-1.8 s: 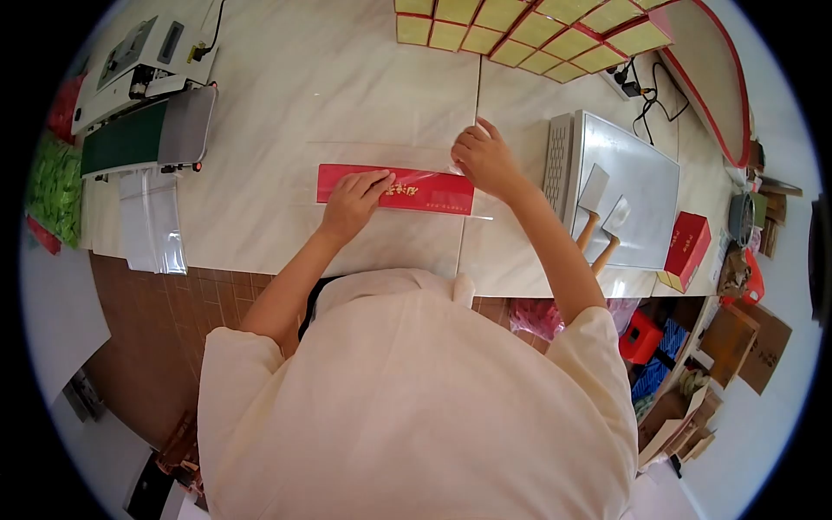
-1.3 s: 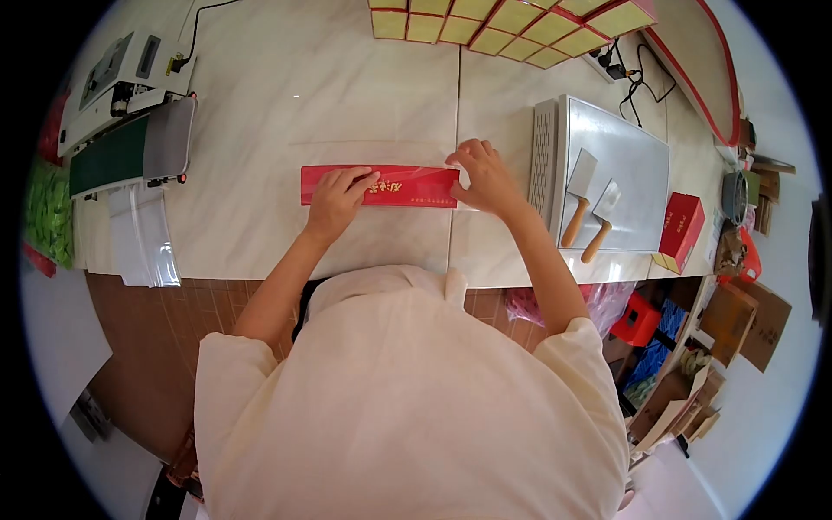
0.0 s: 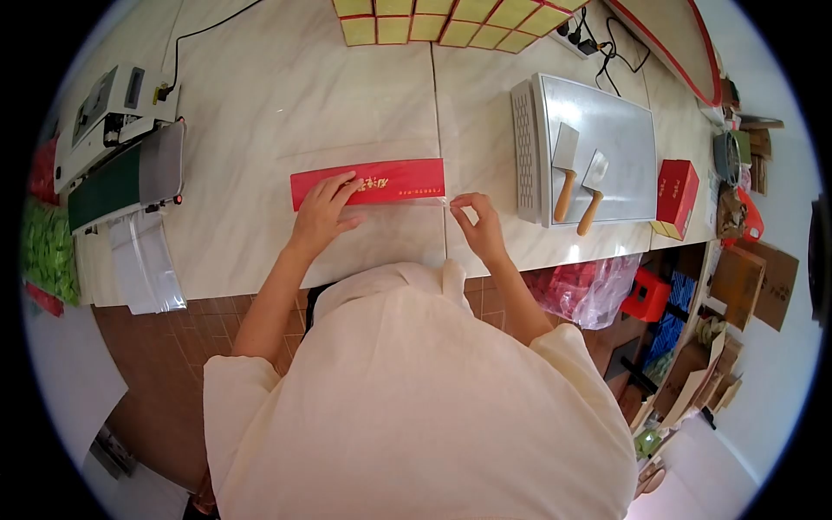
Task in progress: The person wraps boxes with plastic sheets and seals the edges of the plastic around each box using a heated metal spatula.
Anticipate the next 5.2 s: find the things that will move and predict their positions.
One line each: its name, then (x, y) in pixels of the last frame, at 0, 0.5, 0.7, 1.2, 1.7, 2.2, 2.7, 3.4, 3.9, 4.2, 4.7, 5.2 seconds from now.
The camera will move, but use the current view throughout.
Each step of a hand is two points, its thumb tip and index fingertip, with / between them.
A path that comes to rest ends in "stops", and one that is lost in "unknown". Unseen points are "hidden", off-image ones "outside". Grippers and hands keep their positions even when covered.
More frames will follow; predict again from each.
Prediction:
left hand: (360, 215)/(358, 182) (351, 212)/(345, 210) (351, 211)/(343, 209) (349, 212)/(344, 210) (352, 207)/(344, 202) (352, 200)/(346, 194) (345, 200)/(339, 191) (309, 200)/(302, 195) (305, 197)/(299, 195) (305, 193)/(300, 192) stops
right hand: (452, 209)/(454, 206) (439, 171)/(445, 178) (444, 173)/(445, 178) (458, 178)/(473, 178) (408, 207)/(403, 196) (469, 175)/(475, 169) (373, 189)/(375, 182) (374, 186)/(377, 181) (374, 182)/(378, 176) (374, 182)/(379, 174) (420, 185)/(426, 181) (420, 178)/(425, 176)

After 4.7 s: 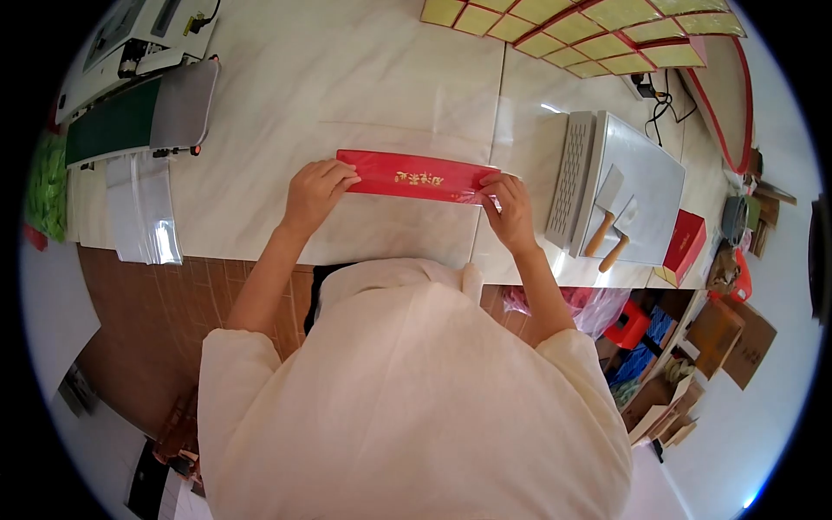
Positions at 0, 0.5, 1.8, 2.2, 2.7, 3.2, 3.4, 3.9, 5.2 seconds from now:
metal spatula with wooden handle: (606, 208) (606, 208) (606, 208) (606, 208) (606, 208) (606, 208) (606, 208) (607, 208) (447, 182)
left hand: (356, 178)/(349, 176) (357, 172)/(346, 170) (358, 170)/(349, 169) (356, 170)/(348, 167) (282, 158)/(276, 159) (364, 171)/(366, 148) (368, 168)/(367, 151) (370, 164)/(367, 147) (370, 167)/(359, 153)
right hand: (478, 195)/(486, 194) (478, 188)/(486, 188) (408, 200)/(397, 180) (386, 207)/(376, 179) (385, 191)/(376, 163) (388, 188)/(378, 162) (407, 183)/(396, 161) (601, 229)/(609, 231) (472, 192)/(466, 180)

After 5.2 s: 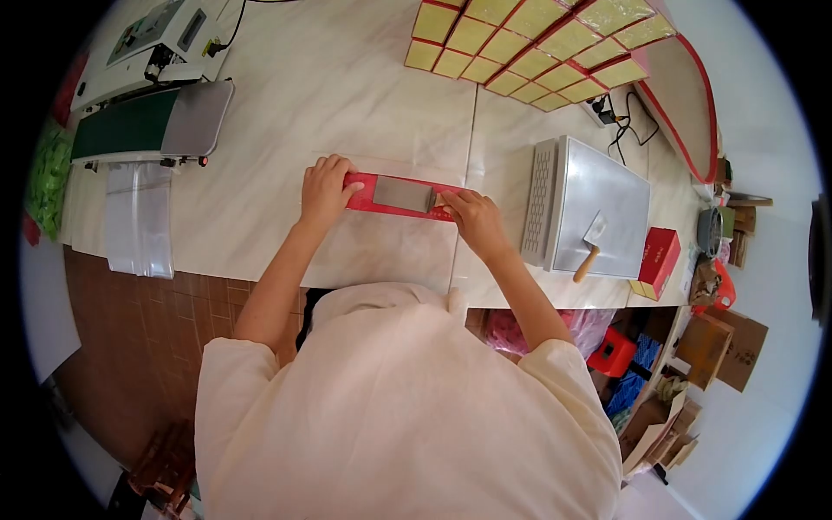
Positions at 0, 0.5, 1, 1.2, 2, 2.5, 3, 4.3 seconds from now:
long red box with yellow ends: (404, 198) (407, 199) (411, 199) (411, 198) (408, 197) (407, 198) (402, 197) (379, 192)
clear plastic wrapping sheet: (404, 194) (405, 195) (408, 196) (408, 195) (407, 195) (407, 196) (403, 196) (383, 192)
metal spatula with wooden handle: (426, 200) (457, 178) (425, 232) (446, 232) (471, 240) (435, 237) (475, 241) (386, 178)
left hand: (359, 186)/(351, 173) (358, 185)/(352, 173) (359, 185)/(352, 173) (358, 185)/(352, 173) (359, 186)/(351, 174) (359, 186)/(351, 173) (356, 186)/(350, 172) (318, 180)/(322, 188)
right hand: (448, 207)/(443, 195) (465, 196)/(470, 187) (424, 250)/(434, 251) (442, 248)/(453, 252) (466, 251)/(475, 259) (433, 252)/(444, 255) (472, 255)/(482, 259) (402, 188)/(403, 182)

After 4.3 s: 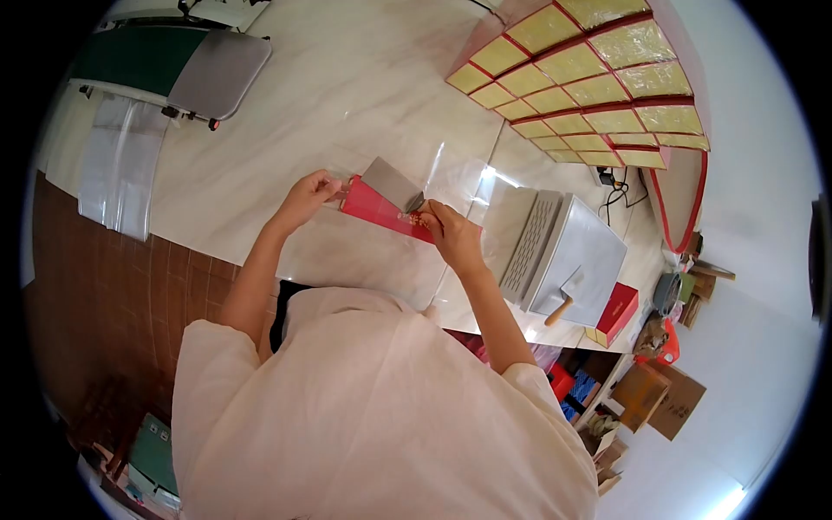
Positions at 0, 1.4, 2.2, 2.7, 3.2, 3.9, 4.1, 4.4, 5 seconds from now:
long red box with yellow ends: (406, 216) (421, 225) (425, 225) (431, 227) (426, 225) (413, 219) (413, 218) (412, 218) (419, 212)
metal spatula with wooden handle: (411, 200) (442, 194) (566, 268) stops
left hand: (337, 180)/(338, 189) (317, 177)/(334, 184) (347, 188)/(338, 180) (342, 186)/(333, 191) (343, 187)/(335, 192) (327, 168)/(335, 180) (346, 189)/(343, 193) (313, 176)/(317, 181) (297, 161)/(342, 153)
right hand: (425, 216)/(426, 209) (442, 216)/(448, 214) (488, 240)/(492, 239) (476, 242)/(470, 243) (485, 243)/(476, 242) (475, 237)/(468, 236) (479, 238)/(473, 237) (475, 226)/(506, 219) (408, 237)/(446, 199)

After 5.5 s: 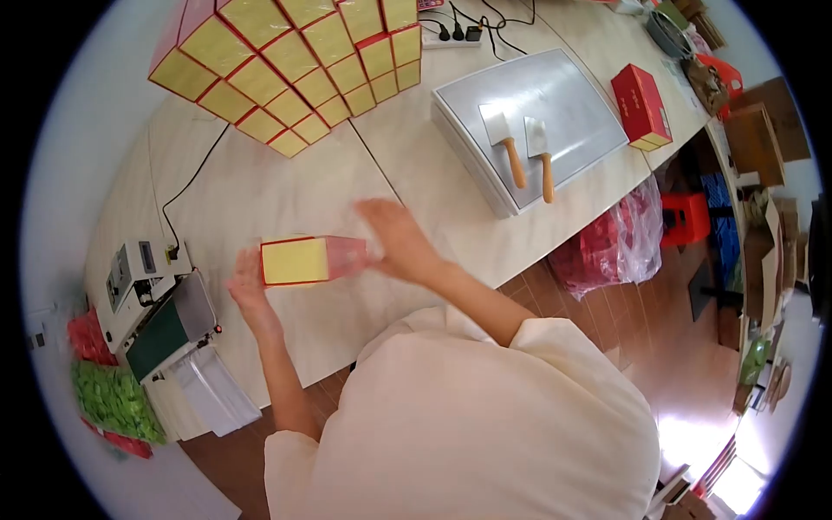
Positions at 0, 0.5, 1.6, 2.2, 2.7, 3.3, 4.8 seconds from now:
long red box with yellow ends: (309, 259) (309, 265) (305, 262) (293, 269) stops
clear plastic wrapping sheet: (309, 259) (309, 265) (305, 262) (293, 269) stops
metal spatula with wooden handle: (541, 155) (541, 153) (380, 262) (333, 269) (331, 280) (369, 282) (313, 265)
left hand: (223, 281)/(246, 247) (312, 256)/(301, 264) (302, 264)/(294, 268) (300, 294)/(291, 291) (293, 272)/(280, 274) (290, 266)/(284, 264) (294, 262)/(287, 266)
right hand: (360, 253)/(356, 206) (539, 164)/(553, 164) (400, 266)/(399, 260) (359, 270)/(357, 267) (355, 287)/(357, 279) (399, 285)/(402, 272) (345, 260)/(356, 253)

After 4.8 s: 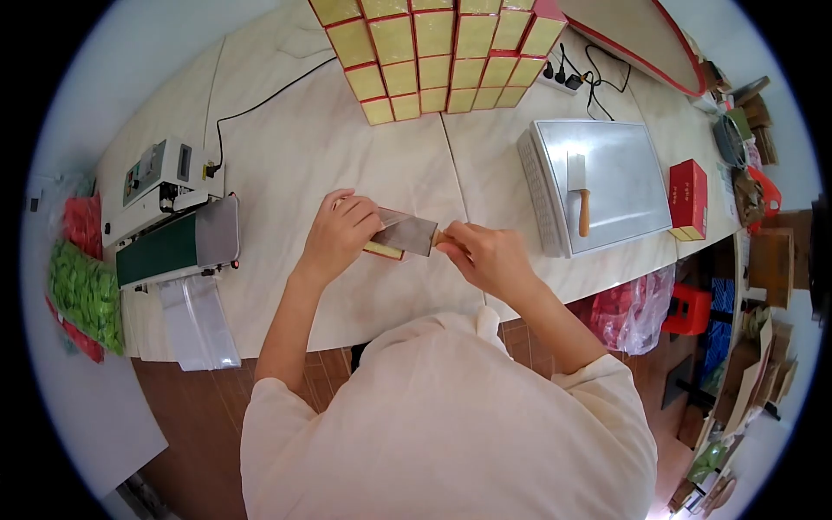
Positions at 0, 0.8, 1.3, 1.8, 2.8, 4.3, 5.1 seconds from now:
long red box with yellow ends: (380, 235) (377, 226) (434, 218) (438, 237) (372, 247) (362, 245) (361, 243)
clear plastic wrapping sheet: (380, 235) (377, 226) (434, 218) (438, 237) (372, 247) (362, 245) (361, 243)
metal spatula with wooden handle: (580, 190) (580, 190) (580, 190) (580, 190) (578, 190) (435, 258) (429, 244)
metal spatula with wooden handle: (426, 238) (612, 218) (602, 217) stops
left hand: (377, 226)/(370, 227) (362, 248)/(348, 196) (432, 230)/(388, 194) (384, 238)/(375, 224) (325, 247)/(323, 229) (353, 247)/(353, 241) (357, 252)/(358, 246)
right hand: (442, 244)/(454, 241) (615, 221)/(615, 227) (498, 245)/(517, 225) (431, 265)/(472, 235) (573, 202)/(584, 190) (455, 272)/(454, 260) (451, 256)/(449, 242)

